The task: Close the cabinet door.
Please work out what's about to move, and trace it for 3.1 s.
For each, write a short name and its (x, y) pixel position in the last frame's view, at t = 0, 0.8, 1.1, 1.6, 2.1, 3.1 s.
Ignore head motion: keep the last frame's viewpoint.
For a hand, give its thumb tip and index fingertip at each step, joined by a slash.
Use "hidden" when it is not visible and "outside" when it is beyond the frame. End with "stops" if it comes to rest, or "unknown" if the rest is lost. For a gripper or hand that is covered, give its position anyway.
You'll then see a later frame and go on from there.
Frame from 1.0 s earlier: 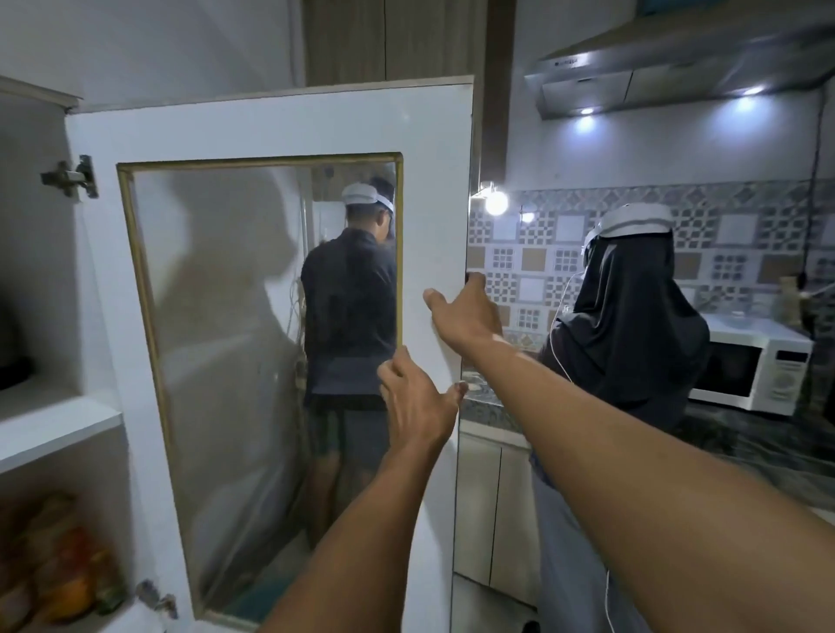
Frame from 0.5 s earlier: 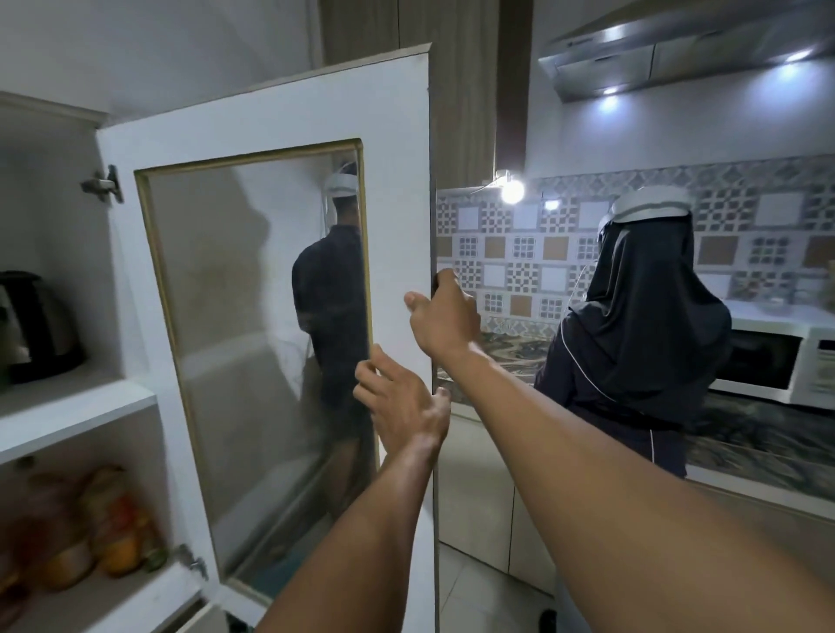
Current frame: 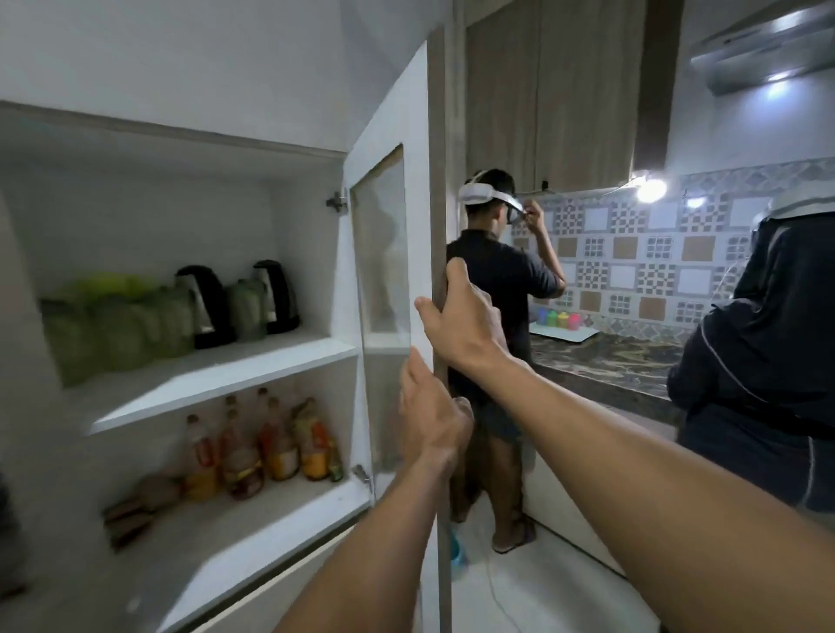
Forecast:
wood-framed glass cabinet door: (389, 333) (233, 343) (243, 334) (223, 326) (214, 322) (232, 330)
left hand: (460, 392)/(414, 345) (104, 409)/(81, 398) (95, 375)/(57, 373) (62, 337)/(1, 326) (59, 333)/outside (32, 336)/outside
right hand: (420, 294)/(442, 289) (33, 318)/(23, 267) (45, 289)/(3, 269) (48, 282)/(20, 220) (50, 274)/(5, 218) (72, 311)/(37, 259)

